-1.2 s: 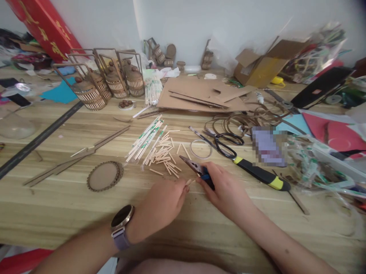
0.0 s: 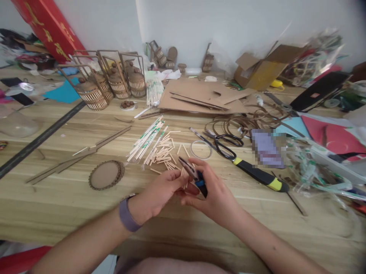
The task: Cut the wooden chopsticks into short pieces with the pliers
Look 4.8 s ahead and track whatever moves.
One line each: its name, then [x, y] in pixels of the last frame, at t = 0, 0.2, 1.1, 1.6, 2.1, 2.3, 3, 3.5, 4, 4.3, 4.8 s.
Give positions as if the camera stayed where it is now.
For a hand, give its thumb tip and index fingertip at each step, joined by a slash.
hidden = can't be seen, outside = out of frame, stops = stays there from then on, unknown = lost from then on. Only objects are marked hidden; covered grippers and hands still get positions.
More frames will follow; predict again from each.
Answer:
blue-handled pliers: [198, 180] [196, 177] [221, 188] [215, 204] [215, 202] [217, 200] [216, 176] [196, 166] [196, 169] [209, 161] [208, 161]
bunch of short chopstick pieces: [185, 177] [185, 179] [190, 183] [196, 191] [196, 192] [199, 190] [186, 175] [164, 158] hidden hidden hidden
bare wooden chopstick: [188, 154] [188, 154] [188, 154] [188, 154] [188, 154] [188, 154] [188, 154] [188, 154] [189, 159] [204, 164] [198, 155]
small bunch of short chopstick pieces: hidden hidden hidden hidden hidden hidden hidden hidden hidden [184, 171] [191, 178]
left hand: [196, 175]/[194, 184] [198, 178]/[195, 185] [199, 182]/[199, 194] [205, 193]/[204, 211] [205, 193]/[200, 213] [207, 191]/[200, 209] [192, 176]/[184, 194] [162, 162]/[159, 167] [163, 162]/[165, 157] [187, 177]/[185, 187] [199, 181]/[198, 185]
right hand: [183, 194]/[188, 171] [185, 190]/[186, 171] [213, 199]/[207, 195] [216, 220]/[204, 212] [213, 223]/[206, 216] [213, 217]/[212, 215] [209, 183]/[216, 188] [201, 174]/[199, 169] [203, 175]/[200, 171] [203, 170]/[201, 172] [195, 167]/[194, 161]

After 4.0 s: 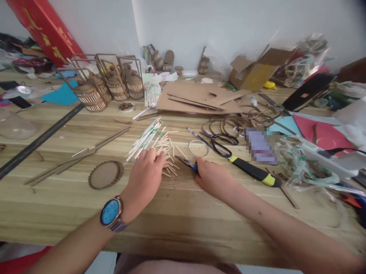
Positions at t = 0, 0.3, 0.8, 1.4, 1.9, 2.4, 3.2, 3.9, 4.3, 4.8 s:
blue-handled pliers: [194, 167] [205, 158] [205, 159] [195, 170] [191, 176] [197, 164] [197, 164] [199, 168] [213, 183] [214, 197]
bare wooden chopstick: [186, 158] [198, 160] [194, 151] [171, 141] [175, 136] [165, 131] [171, 135] [168, 141] [176, 145] [201, 164]
small bunch of short chopstick pieces: hidden [181, 169] [189, 176] [177, 164] [181, 164] [174, 157] [180, 165] [177, 164] [181, 170] [192, 187]
left hand: [161, 161]/[163, 156] [185, 174]/[183, 185] [196, 178]/[196, 182] [187, 164]/[188, 171] [188, 166]/[190, 173] [182, 159]/[185, 161] [188, 166]/[192, 166] [185, 163]/[185, 167] [187, 170]/[189, 183] [200, 190]/[201, 198]
right hand: [200, 173]/[198, 169] [200, 167]/[198, 170] [191, 165]/[191, 160] [185, 179]/[188, 162] [185, 178]/[182, 178] [183, 176]/[187, 175] [179, 173]/[185, 164] [182, 176]/[187, 161] [206, 196]/[201, 190] [220, 217]/[211, 212]

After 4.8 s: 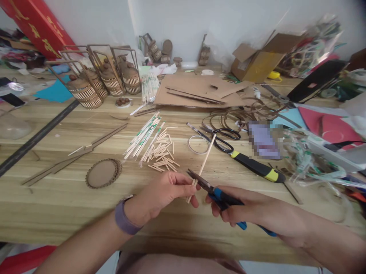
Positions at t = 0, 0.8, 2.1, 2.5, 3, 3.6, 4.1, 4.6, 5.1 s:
blue-handled pliers: [216, 195] [212, 193] [210, 190] [210, 191] [209, 189] [205, 160] [196, 162] [215, 154] [198, 171]
bare wooden chopstick: [202, 167] [205, 171] [204, 170] [204, 170] [204, 166] [207, 153] [208, 160] [205, 165] [200, 164]
small bunch of short chopstick pieces: [193, 185] [195, 188] [193, 185] [194, 185] [193, 184] [183, 172] [185, 171] [186, 170] [185, 176]
left hand: [202, 189]/[202, 196] [208, 192]/[201, 208] [204, 185]/[200, 196] [203, 185]/[200, 196] [202, 184]/[198, 196] [184, 173]/[182, 186] [179, 178]/[184, 179] [189, 171]/[187, 182] [193, 172]/[192, 183]
right hand: [222, 215]/[212, 210] [220, 217]/[207, 208] [217, 215]/[203, 204] [220, 216]/[204, 203] [217, 212]/[204, 201] [201, 163]/[198, 158] [195, 167]/[198, 165] [203, 160]/[205, 159] [197, 175]/[185, 159]

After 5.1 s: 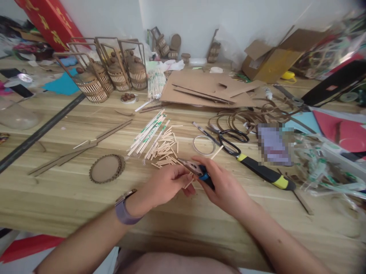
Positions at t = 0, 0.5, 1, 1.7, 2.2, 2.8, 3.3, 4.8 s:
blue-handled pliers: [202, 173] [204, 175] [197, 177] [229, 188] [214, 192] [213, 192] [211, 192] [227, 173]
bare wooden chopstick: [205, 166] [200, 169] [192, 154] [193, 158] [203, 171] [204, 175] [204, 173] [197, 152]
small bunch of short chopstick pieces: [189, 177] [190, 180] [189, 176] [187, 172] [194, 184] [195, 186] [194, 185] [184, 166]
left hand: [197, 174]/[196, 185] [202, 182]/[195, 190] [196, 178]/[194, 177] [195, 173]/[194, 181] [205, 186]/[205, 197] [205, 190]/[201, 201] [204, 188]/[201, 200] [187, 167]/[186, 179]
right hand: [201, 177]/[190, 160] [197, 177]/[188, 162] [190, 182]/[187, 162] [224, 199]/[216, 194] [218, 213]/[208, 206] [217, 213]/[208, 209] [211, 212]/[206, 205] [218, 179]/[213, 173]

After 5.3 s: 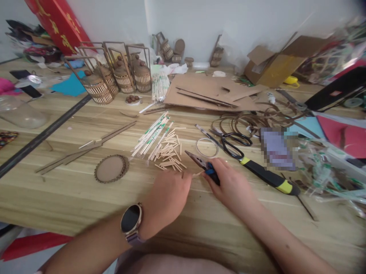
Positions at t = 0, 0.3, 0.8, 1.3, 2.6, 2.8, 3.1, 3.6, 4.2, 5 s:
blue-handled pliers: [209, 169] [205, 172] [213, 173] [206, 179] [199, 177] [208, 183] [238, 195] [221, 194] [219, 194] [217, 194]
bare wooden chopstick: [200, 173] [197, 175] [200, 180] [196, 184] [197, 160] [195, 166] [198, 173] [206, 182] [205, 184] [206, 179]
small bunch of short chopstick pieces: [190, 171] [191, 172] [193, 174] hidden hidden [190, 171] [194, 177] [200, 187] [199, 188] [198, 183]
left hand: [184, 180]/[186, 184] [181, 182]/[184, 188] [199, 173]/[197, 189] [200, 180]/[194, 199] [199, 181]/[200, 179] [199, 179]/[198, 182] [203, 181]/[203, 184] [209, 191]/[209, 199] [210, 191]/[208, 201] [211, 182]/[208, 195]
right hand: [206, 172]/[206, 169] [207, 175]/[207, 175] [206, 179]/[204, 176] [205, 184]/[197, 176] [191, 183]/[191, 164] [196, 190]/[195, 171] [228, 202]/[223, 201] [215, 208]/[215, 207] [218, 213]/[212, 207] [213, 207]/[208, 203]

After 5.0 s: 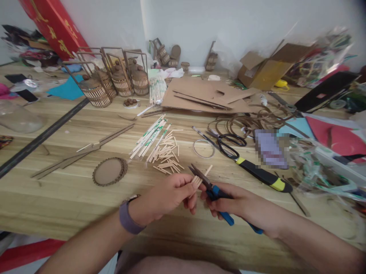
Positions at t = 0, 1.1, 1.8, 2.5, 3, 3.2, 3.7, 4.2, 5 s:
blue-handled pliers: [214, 193] [205, 171] [206, 179] [207, 172] [209, 171] [211, 172] [211, 173] [208, 177] [216, 168]
bare wooden chopstick: [202, 179] [194, 176] [193, 184] [190, 178] hidden hidden hidden hidden hidden
small bunch of short chopstick pieces: [196, 183] [188, 178] [189, 177] [188, 176] [177, 158] stops
chopsticks in green-printed wrapper: [153, 138] [153, 138] [153, 138] [153, 138] [153, 138] [153, 138] [153, 137] [149, 134] [182, 135]
left hand: [207, 181]/[205, 194] [187, 179]/[190, 181] [198, 173]/[197, 185] [200, 173]/[196, 184] [180, 156]/[181, 161] [162, 147]/[165, 145] [148, 155]/[145, 161] [147, 148]/[143, 151] [177, 158]/[173, 166]
right hand: [210, 206]/[205, 202] [201, 174]/[203, 174] [202, 181]/[202, 183] [194, 177]/[195, 166] [198, 175]/[198, 167] [200, 175]/[200, 168] [202, 174]/[201, 171] [205, 182]/[202, 181] [210, 174]/[207, 174]

